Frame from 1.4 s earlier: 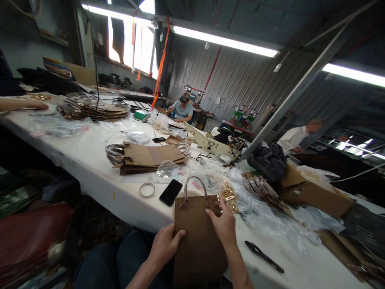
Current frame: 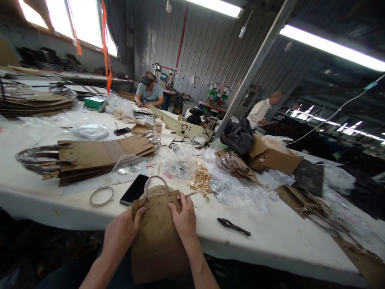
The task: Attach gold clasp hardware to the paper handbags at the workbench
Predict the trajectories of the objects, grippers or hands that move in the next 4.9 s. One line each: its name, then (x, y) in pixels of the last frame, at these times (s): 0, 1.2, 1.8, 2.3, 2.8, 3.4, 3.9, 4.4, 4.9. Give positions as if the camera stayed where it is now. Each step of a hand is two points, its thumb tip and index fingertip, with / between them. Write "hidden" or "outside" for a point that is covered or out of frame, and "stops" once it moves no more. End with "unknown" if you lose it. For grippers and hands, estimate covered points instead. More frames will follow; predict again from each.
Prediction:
gold twist clasp: hidden (210, 197) (158, 218) (168, 197) (159, 202) (160, 201) (164, 202) (167, 194) (165, 199)
left hand: (141, 209)/(135, 219) (141, 220)/(134, 218) (142, 216)/(141, 209) (144, 215)/(143, 206) (145, 216)/(139, 213) (151, 205)/(147, 197) (153, 203)/(149, 196) (156, 205)/(155, 199) (155, 205)/(156, 200)
right hand: (173, 204)/(181, 193) (205, 196)/(207, 191) (162, 220)/(156, 219) (169, 198)/(165, 197) (163, 202)/(157, 201) (165, 202)/(160, 200) (167, 203)/(163, 200) (168, 195)/(165, 189) (168, 201)/(164, 198)

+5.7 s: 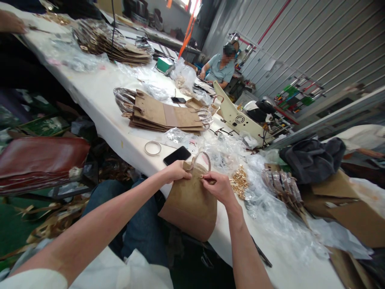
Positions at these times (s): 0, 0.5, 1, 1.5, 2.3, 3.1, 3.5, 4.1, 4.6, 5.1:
gold twist clasp: (202, 177) (201, 178) (201, 179) (200, 178) (198, 179) (203, 178) (201, 180) (196, 183) (194, 182) (200, 178)
right hand: (204, 180)/(202, 179) (203, 180)/(201, 181) (201, 179)/(199, 183) (201, 181)/(200, 187) (200, 180)/(199, 186) (209, 178)/(224, 163) (204, 182)/(211, 179) (201, 186)/(204, 180) (199, 186)/(204, 181) (205, 181)/(208, 174)

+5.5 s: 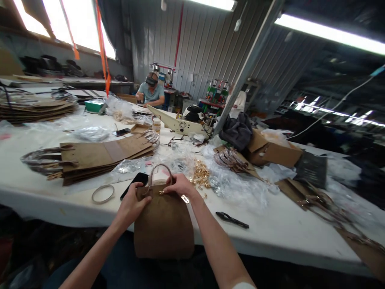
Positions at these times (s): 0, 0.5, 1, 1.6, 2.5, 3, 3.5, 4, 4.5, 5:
brown paper handbag: (163, 221) (163, 221) (163, 218) (162, 220) (155, 225) (153, 227) (151, 232) (156, 222) (149, 224) (159, 219)
left hand: (150, 196)/(143, 185) (152, 193)/(145, 188) (151, 193)/(146, 197) (148, 200)/(141, 200) (138, 201)/(140, 200) (136, 199)/(139, 213) (136, 202)/(136, 219) (131, 206)/(138, 207) (137, 204)/(138, 203) (142, 199)/(143, 198)
right hand: (163, 193)/(167, 185) (165, 188)/(169, 184) (205, 194)/(201, 193) (198, 191)/(199, 193) (155, 203)/(153, 198) (144, 201)/(144, 196) (142, 202)/(141, 201) (138, 204)/(135, 208) (146, 216)/(141, 204) (205, 186)/(203, 184)

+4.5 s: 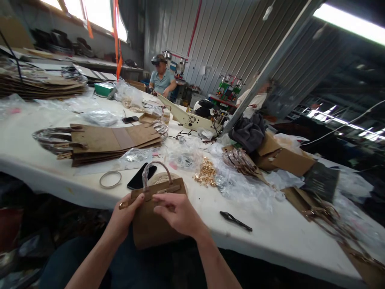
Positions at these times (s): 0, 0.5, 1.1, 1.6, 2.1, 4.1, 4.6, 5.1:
brown paper handbag: (158, 215) (165, 211) (167, 206) (166, 206) (167, 205) (162, 189) (164, 209) (163, 213)
left hand: (146, 194)/(146, 193) (150, 190)/(151, 189) (152, 188)/(151, 188) (151, 189)/(149, 186) stops
right hand: (156, 208)/(152, 195) (212, 184)/(210, 182) (209, 182)/(207, 176) (208, 183)/(206, 180) (206, 182)/(203, 181) unknown

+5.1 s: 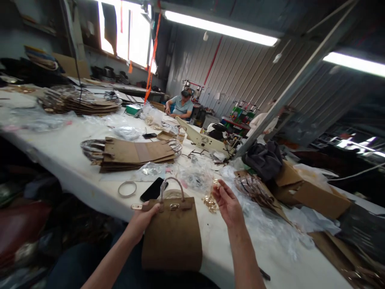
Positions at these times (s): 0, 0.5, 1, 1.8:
small gold hardware piece: (216, 184) (187, 205) (189, 209) hidden
left hand: (162, 205)/(162, 205) (161, 206)/(160, 207) (160, 208)/(159, 209) (159, 209)/(159, 214)
right hand: (221, 189)/(220, 182) (186, 207)/(186, 204) (189, 211)/(190, 211) (189, 208)/(187, 208)

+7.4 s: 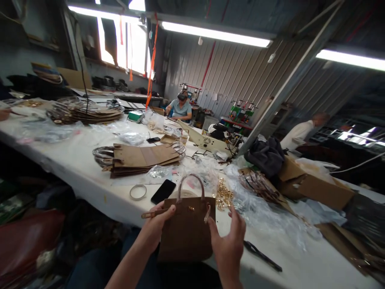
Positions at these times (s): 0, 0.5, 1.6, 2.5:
brown paper handbag: (186, 229) (225, 247) (207, 285) (185, 227)
left hand: (176, 207)/(178, 203) outside/(235, 222) (165, 284)/(165, 269) (173, 201)/(173, 198)

